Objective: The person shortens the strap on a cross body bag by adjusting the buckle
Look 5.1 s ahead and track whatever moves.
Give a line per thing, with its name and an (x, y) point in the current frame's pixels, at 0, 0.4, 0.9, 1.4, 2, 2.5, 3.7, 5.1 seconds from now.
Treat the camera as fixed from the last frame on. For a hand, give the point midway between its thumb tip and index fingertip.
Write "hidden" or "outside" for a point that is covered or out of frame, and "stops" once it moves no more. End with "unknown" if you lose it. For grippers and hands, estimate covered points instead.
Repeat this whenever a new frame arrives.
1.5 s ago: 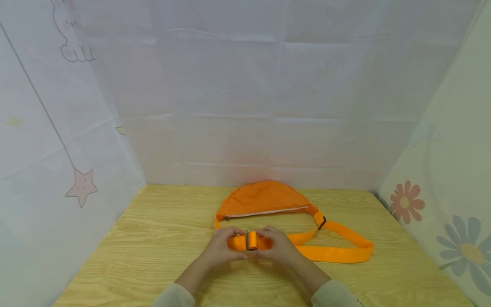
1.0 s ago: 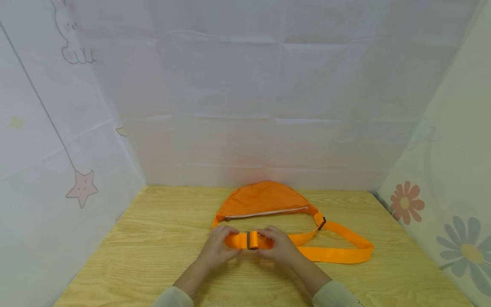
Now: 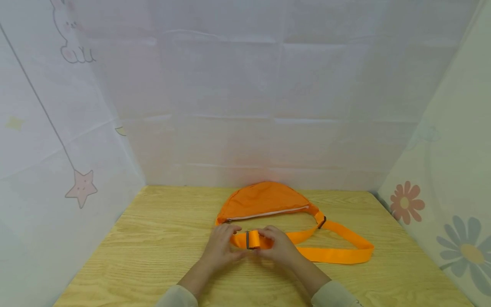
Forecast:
right hand: (258, 244) (260, 243) (263, 241) (262, 242) (259, 246) (257, 247) (261, 245) (277, 243)

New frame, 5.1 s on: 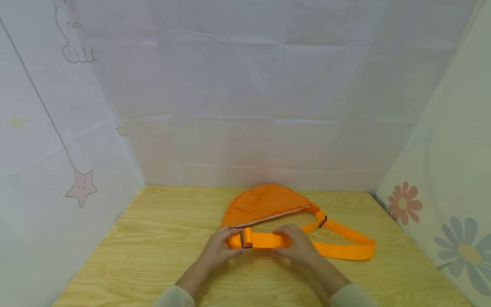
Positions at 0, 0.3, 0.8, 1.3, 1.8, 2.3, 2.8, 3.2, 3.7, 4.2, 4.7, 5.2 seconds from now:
right hand: (277, 243) (282, 244) (287, 245) (272, 246) (256, 247) (260, 246) (256, 244) stops

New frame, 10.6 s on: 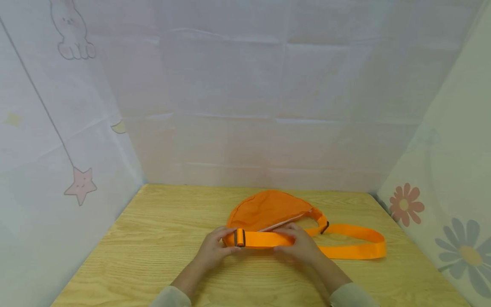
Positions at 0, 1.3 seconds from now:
left hand: (244, 240) (230, 246)
right hand: (278, 241) (292, 235)

